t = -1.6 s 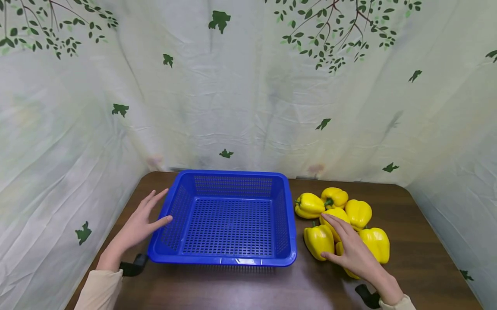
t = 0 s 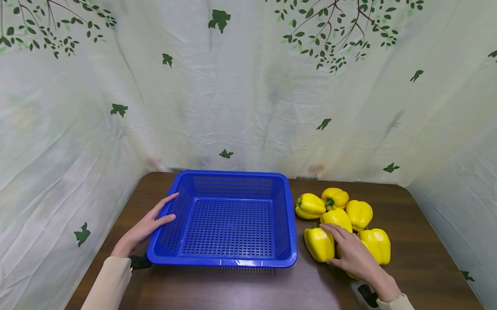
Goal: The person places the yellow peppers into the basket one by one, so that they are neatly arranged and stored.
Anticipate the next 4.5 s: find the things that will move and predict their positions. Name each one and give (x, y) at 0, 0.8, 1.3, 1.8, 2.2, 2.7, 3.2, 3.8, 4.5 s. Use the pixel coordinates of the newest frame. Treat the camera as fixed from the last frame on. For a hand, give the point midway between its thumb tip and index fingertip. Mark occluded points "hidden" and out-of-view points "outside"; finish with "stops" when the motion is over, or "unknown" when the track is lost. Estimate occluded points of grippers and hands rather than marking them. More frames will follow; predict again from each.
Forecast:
yellow bell pepper: (319, 244) (316, 232) (302, 221) (274, 210) (256, 206) (236, 197) (218, 195) (202, 197) (197, 203)
right hand: (315, 243) (315, 232) (302, 220) (273, 210) (255, 205) (235, 196) (216, 194) (199, 196) (193, 201)

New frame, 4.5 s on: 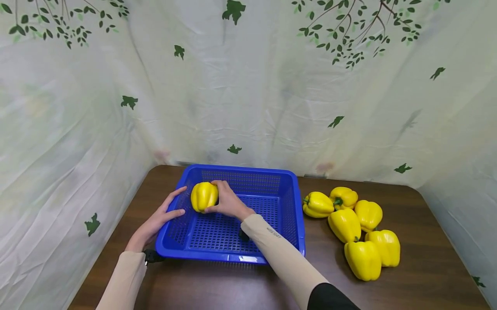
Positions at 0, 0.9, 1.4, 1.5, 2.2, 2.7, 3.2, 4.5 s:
right hand: (201, 196) (202, 196) (206, 186) (208, 184) (231, 170) (253, 170) (275, 175) (332, 210)

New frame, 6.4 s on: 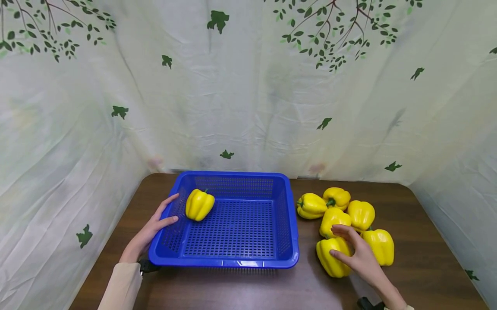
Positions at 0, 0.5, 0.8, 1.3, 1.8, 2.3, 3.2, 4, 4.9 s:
yellow bell pepper: (334, 257) (323, 253) (322, 253) (318, 254) (317, 245) (313, 225) (287, 209) (245, 200) (222, 199)
right hand: (323, 238) (315, 237) (316, 243) (312, 252) (312, 241) (310, 223) (283, 206) (240, 199) (215, 198)

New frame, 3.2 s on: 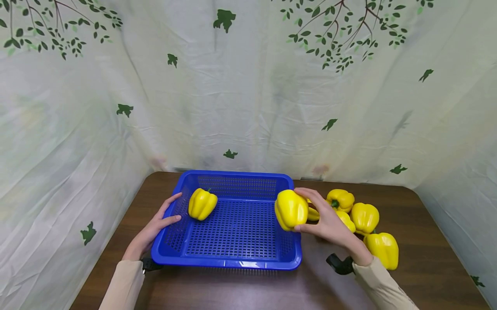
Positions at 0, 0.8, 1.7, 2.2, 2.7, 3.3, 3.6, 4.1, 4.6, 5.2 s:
yellow bell pepper: (291, 210) (248, 201) (225, 199) (226, 201) (227, 203) (227, 205) stops
right hand: (287, 208) (243, 199) (218, 197) (218, 199) (219, 202) (220, 204) (219, 203) (220, 202) (222, 194) (233, 187)

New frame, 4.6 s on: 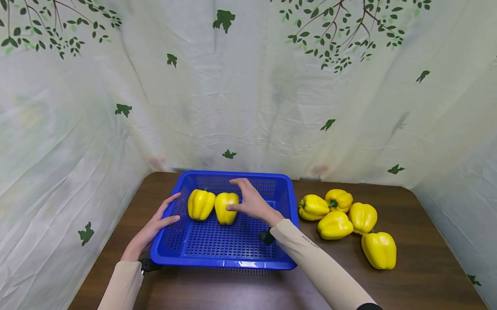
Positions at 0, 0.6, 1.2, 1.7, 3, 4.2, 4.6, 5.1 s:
right hand: (221, 194) (232, 187) (252, 185) (271, 189) (326, 213) (339, 224) (335, 225) (329, 225)

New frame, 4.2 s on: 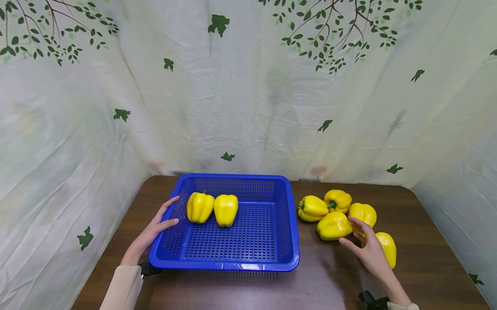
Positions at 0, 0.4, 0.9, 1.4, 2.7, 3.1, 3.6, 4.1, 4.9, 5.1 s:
yellow bell pepper: (335, 226) (334, 226) (331, 226) (330, 226) (329, 216) (322, 210) (308, 202) (291, 193) (272, 189) (268, 189)
right hand: (338, 225) (334, 226) (328, 226) (325, 227) (325, 216) (318, 211) (303, 202) (287, 193) (266, 188) (262, 188)

